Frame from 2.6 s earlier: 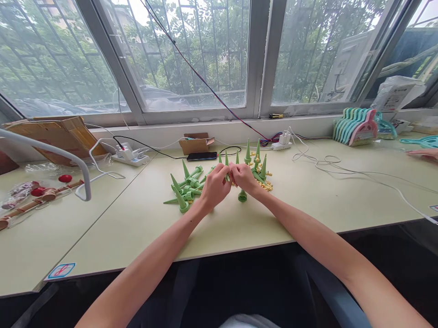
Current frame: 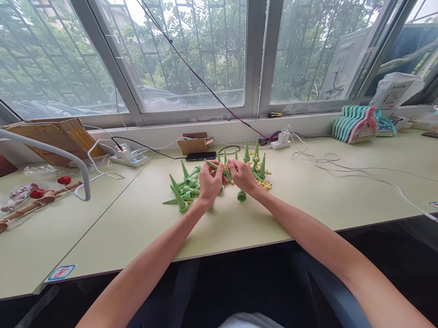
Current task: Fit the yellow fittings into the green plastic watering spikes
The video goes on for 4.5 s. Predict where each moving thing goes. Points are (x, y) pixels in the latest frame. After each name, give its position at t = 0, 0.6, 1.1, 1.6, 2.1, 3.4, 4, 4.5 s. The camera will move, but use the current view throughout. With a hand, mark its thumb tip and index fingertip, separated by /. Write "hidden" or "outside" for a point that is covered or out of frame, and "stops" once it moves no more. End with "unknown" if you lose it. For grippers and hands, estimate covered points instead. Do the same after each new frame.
left hand: (225, 162)/(220, 166) (227, 164)/(224, 167) (228, 165)/(225, 168) (229, 167)/(226, 169) (231, 168)/(226, 170) (229, 167)/(226, 171) (231, 169)/(227, 173) (230, 172)/(226, 176)

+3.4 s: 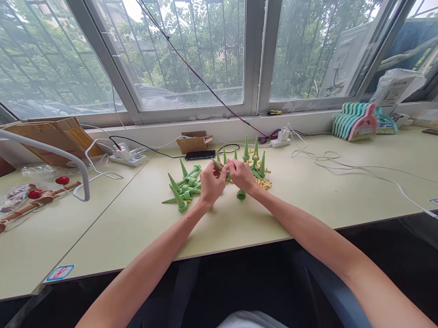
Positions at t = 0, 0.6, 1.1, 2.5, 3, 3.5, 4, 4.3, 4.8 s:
green plastic watering spike: (220, 167) (220, 167) (222, 167) (224, 172) (227, 165) (235, 159) (239, 150) (239, 151) (239, 155)
left hand: (228, 166)/(225, 170) (230, 168)/(226, 171) (229, 171)/(226, 175) (226, 177)/(227, 178) (228, 174)/(225, 168) (223, 170)/(223, 169) (231, 187)/(235, 183) (233, 186)/(235, 178) (233, 187)/(234, 183)
right hand: (228, 161)/(229, 172) (228, 160)/(228, 173) (225, 161)/(230, 175) (220, 166)/(224, 179) (225, 165)/(227, 172) (231, 159)/(232, 161) (236, 153)/(237, 148) (237, 154)/(237, 152) (236, 154)/(235, 156)

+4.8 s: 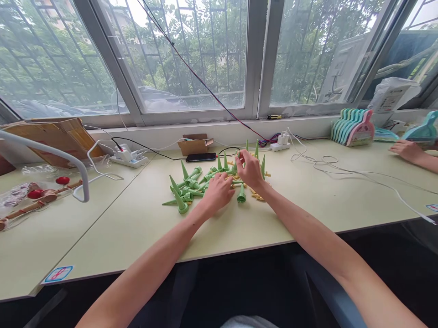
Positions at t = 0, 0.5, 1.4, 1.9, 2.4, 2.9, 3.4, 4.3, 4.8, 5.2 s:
green plastic watering spike: (240, 159) (241, 158) (242, 159) (240, 160) (237, 165) (237, 170) (236, 171) (230, 169) (218, 165) (219, 167)
small yellow fitting: hidden hidden hidden hidden hidden hidden (228, 177) (221, 153) (211, 156) (211, 161)
left hand: (233, 190)/(234, 185) (230, 178)/(228, 170) (241, 179)/(238, 175) (244, 182)/(239, 180) (244, 181)/(234, 184) (234, 180)/(232, 179) (231, 180)/(232, 180) (225, 156)/(225, 153) (213, 156)/(214, 159) (213, 161)/(213, 165)
right hand: (237, 157)/(236, 159) (240, 154)/(239, 152) (240, 153)/(239, 155) (240, 153)/(239, 155) (239, 155)/(237, 157) (236, 161)/(235, 163) (236, 165)/(232, 158) (234, 161)/(233, 163) (227, 167)/(226, 171) (223, 166)/(226, 168)

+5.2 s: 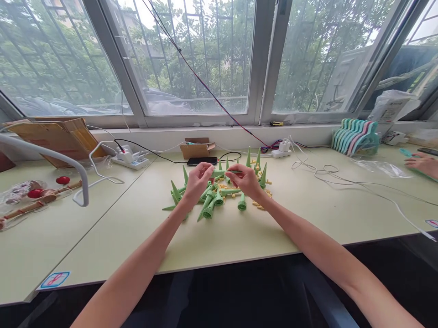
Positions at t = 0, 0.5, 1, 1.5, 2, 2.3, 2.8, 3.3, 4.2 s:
green plastic watering spike: (220, 174) (224, 178) (221, 174) (224, 176) (226, 176) (221, 173) (213, 170) (212, 171) (218, 175)
left hand: (216, 168)/(215, 171) (228, 181)/(225, 181) (222, 179)/(221, 178) (229, 181)/(226, 180) (229, 181)/(226, 181) (228, 180)/(222, 181) (220, 173)/(219, 176) (220, 173)/(217, 178) (226, 179)/(219, 183)
right hand: (225, 173)/(228, 174) (227, 164)/(229, 164) (231, 179)/(230, 182) (236, 186)/(237, 190) (240, 185)/(238, 191) (237, 180)/(234, 185) (230, 182)/(227, 185) stops

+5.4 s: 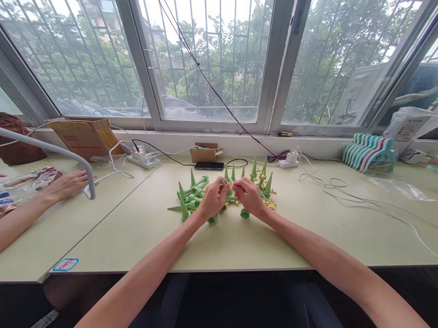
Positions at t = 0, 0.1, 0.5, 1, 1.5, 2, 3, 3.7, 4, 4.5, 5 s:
green plastic watering spike: (224, 185) (224, 185) (224, 186) (225, 186) (226, 186) (227, 186) (228, 186) (232, 185) (233, 189) (233, 186) (232, 180)
right hand: (235, 185)/(233, 191) (235, 185)/(234, 191) (236, 185)/(234, 192) (235, 186)/(235, 192) (236, 186)/(235, 193) (235, 186)/(236, 193) (235, 186)/(242, 195) (241, 181)/(242, 189) (239, 183)/(241, 191) (240, 182)/(245, 193) (242, 183)/(241, 190)

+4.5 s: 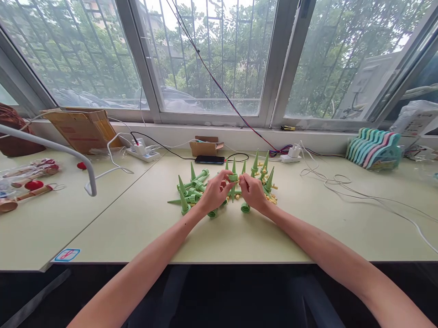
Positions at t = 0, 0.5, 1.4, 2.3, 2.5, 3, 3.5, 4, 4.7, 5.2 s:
left hand: (236, 183)/(233, 177) (236, 182)/(231, 185) (225, 171)/(233, 188) (227, 175)/(226, 187) (227, 175)/(230, 186) (227, 177)/(236, 183) (228, 178)/(237, 179) (231, 180)/(238, 182) (238, 187)/(238, 181) (236, 187)/(239, 181)
right hand: (240, 177)/(245, 187) (242, 177)/(241, 185) (237, 181)/(237, 187) (236, 183)/(236, 186) (236, 183)/(235, 185) (237, 183)/(234, 181) (238, 183)/(235, 181) (239, 182)/(236, 181) (242, 177)/(244, 186) (242, 176)/(244, 187)

